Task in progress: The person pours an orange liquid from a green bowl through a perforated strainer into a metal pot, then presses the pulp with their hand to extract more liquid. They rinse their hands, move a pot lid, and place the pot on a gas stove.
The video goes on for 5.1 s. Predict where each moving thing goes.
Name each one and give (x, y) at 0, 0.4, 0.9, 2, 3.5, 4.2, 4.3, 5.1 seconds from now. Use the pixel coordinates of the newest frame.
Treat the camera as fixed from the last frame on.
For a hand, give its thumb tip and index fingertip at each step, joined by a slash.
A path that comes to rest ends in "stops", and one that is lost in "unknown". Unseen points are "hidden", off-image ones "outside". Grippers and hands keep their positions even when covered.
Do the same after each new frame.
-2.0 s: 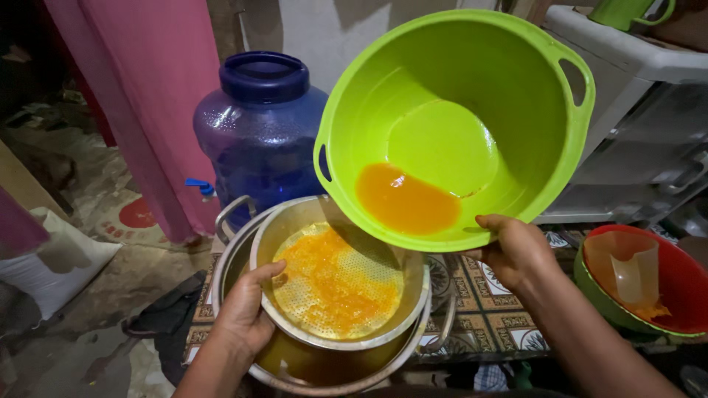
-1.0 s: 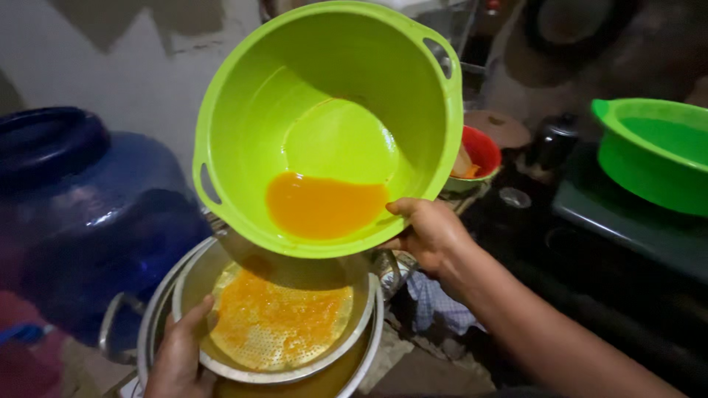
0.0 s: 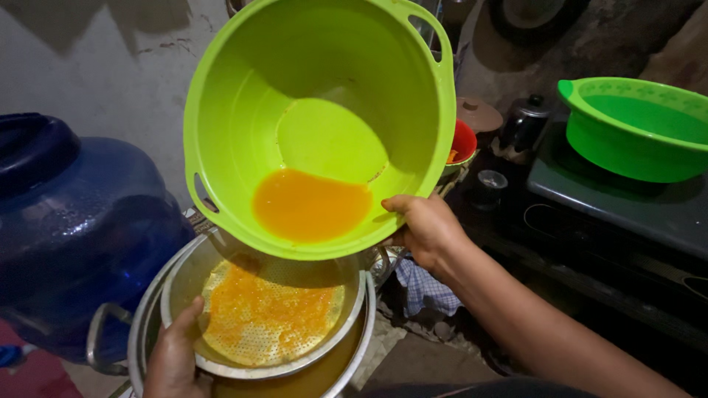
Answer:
lime green plastic bowl with handles: (320, 125) (323, 117) (318, 121) (321, 118) (331, 119) (335, 116) stops
round perforated metal strainer: (263, 301) (266, 299) (265, 302) (265, 301) (271, 298) (276, 293) stops
left hand: (199, 300)/(203, 289) (202, 300)/(201, 285) (201, 300)/(205, 285) (202, 303)/(191, 290) (196, 295)/(208, 294) (204, 291)/(199, 290) (203, 288)/(197, 287) (201, 282)/(198, 284)

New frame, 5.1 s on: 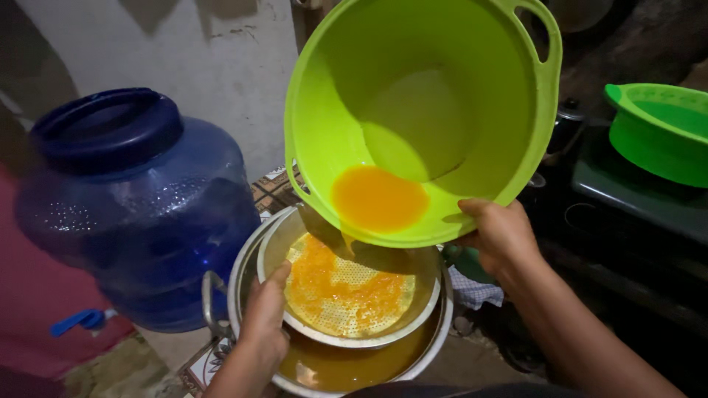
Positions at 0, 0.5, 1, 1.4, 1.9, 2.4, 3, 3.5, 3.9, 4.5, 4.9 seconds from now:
left hand: (287, 265)/(276, 268) (288, 265)/(285, 263) (283, 265)/(279, 265) (282, 266)/(278, 265) (281, 264)/(276, 264) (282, 263)/(274, 263) (283, 262)/(274, 265) (283, 262)/(277, 263) (285, 261)/(285, 261) (286, 253)/(284, 250) (290, 253)/(282, 250)

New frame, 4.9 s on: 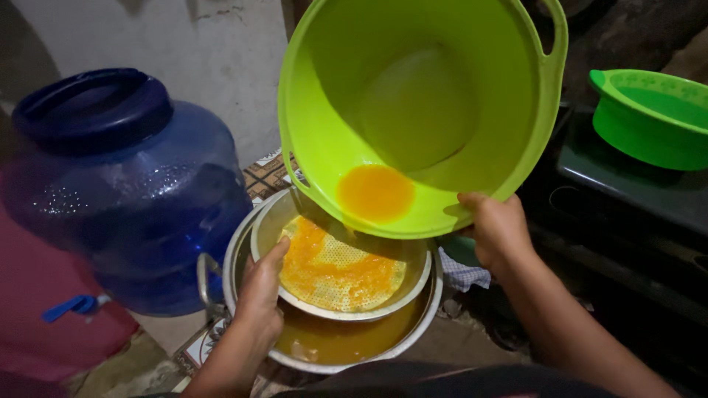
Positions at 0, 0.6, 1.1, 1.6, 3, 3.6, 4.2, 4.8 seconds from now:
lime green plastic bowl with handles: (420, 105) (422, 108) (425, 106) (422, 102) (395, 95) (394, 87) (381, 89) (379, 97)
left hand: (286, 242)/(277, 240) (288, 236)/(283, 232) (288, 237)/(278, 238) (289, 239)/(284, 233) (288, 244)/(273, 248) (293, 242)/(291, 237) (295, 246)/(287, 246) (284, 249)/(278, 244)
right hand: (464, 194)/(464, 185) (464, 192)/(463, 183) (467, 189)/(466, 180) (466, 190)/(464, 179) (466, 185)/(464, 174) (473, 184)/(472, 172) (466, 187)/(461, 174) (456, 185)/(455, 175)

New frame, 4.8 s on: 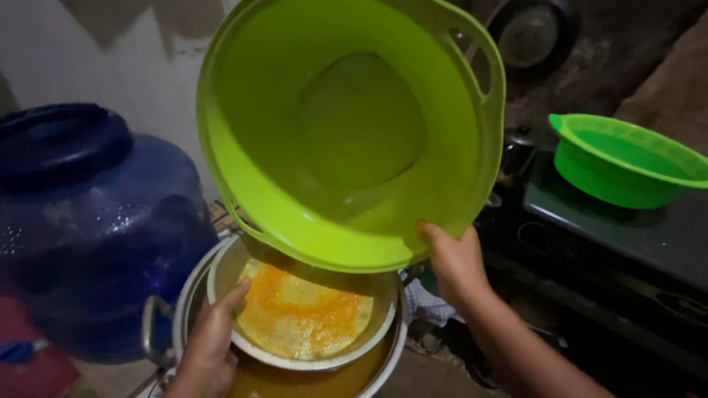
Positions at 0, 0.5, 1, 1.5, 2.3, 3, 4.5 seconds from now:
lime green plastic bowl with handles: (351, 133) (347, 102) (294, 151) (301, 172) (254, 179) stops
round perforated metal strainer: (303, 300) (301, 286) (305, 287) (303, 285) (294, 288) (292, 298) (286, 304)
orange pulp: (304, 313) (300, 302) (298, 300) (296, 299) (282, 305) (269, 302) (282, 352)
left hand: (245, 283)/(240, 277) (241, 280)/(232, 286) (243, 279)/(247, 268) (243, 276)/(242, 267) (235, 281)/(236, 268) (222, 291)/(227, 280) (210, 295)/(222, 284)
right hand: (423, 223)/(423, 212) (409, 160)/(393, 171) (347, 171)/(337, 181) (346, 191)/(339, 202) (330, 239)/(322, 224) (271, 258)/(272, 247) (272, 339)/(261, 338)

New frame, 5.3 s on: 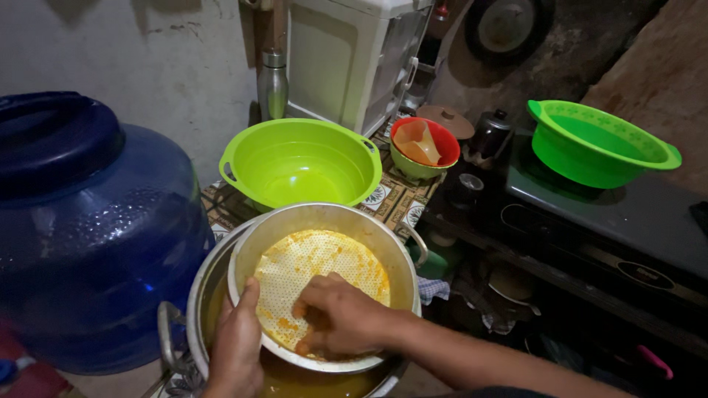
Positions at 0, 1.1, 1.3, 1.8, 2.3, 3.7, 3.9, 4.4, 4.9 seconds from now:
orange pulp: (319, 336) (343, 273) (343, 276) (336, 290) (336, 293) (322, 305) (316, 304) (313, 333) (328, 348)
right hand: (306, 352)/(300, 318) (348, 256)/(331, 258) (336, 258)/(323, 264) (324, 244)/(333, 271) (330, 251)/(337, 276) (344, 253)/(345, 241) (332, 313)/(323, 305) (310, 355)/(308, 343) (330, 360)/(328, 358)

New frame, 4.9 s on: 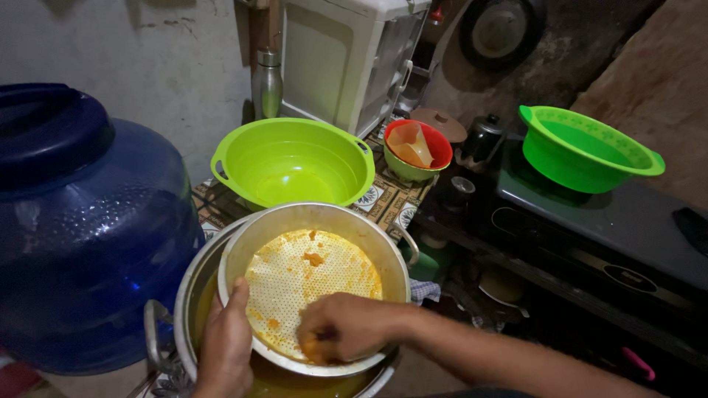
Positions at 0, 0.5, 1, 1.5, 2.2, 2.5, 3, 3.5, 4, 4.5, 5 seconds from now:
orange pulp: (315, 347) (350, 326) (294, 312) (332, 285) (342, 280) (343, 282) (317, 255) (334, 345) (339, 339) (334, 340) (329, 339)
right hand: (317, 359)/(315, 357) (367, 337)/(359, 332) (299, 293)/(284, 298) (318, 245)/(331, 271) (336, 234)/(343, 257) (337, 236)/(338, 258) (321, 245)/(328, 269) (367, 285)/(366, 283) (318, 231)/(319, 236) (310, 271)/(303, 270) (317, 251)/(308, 264)

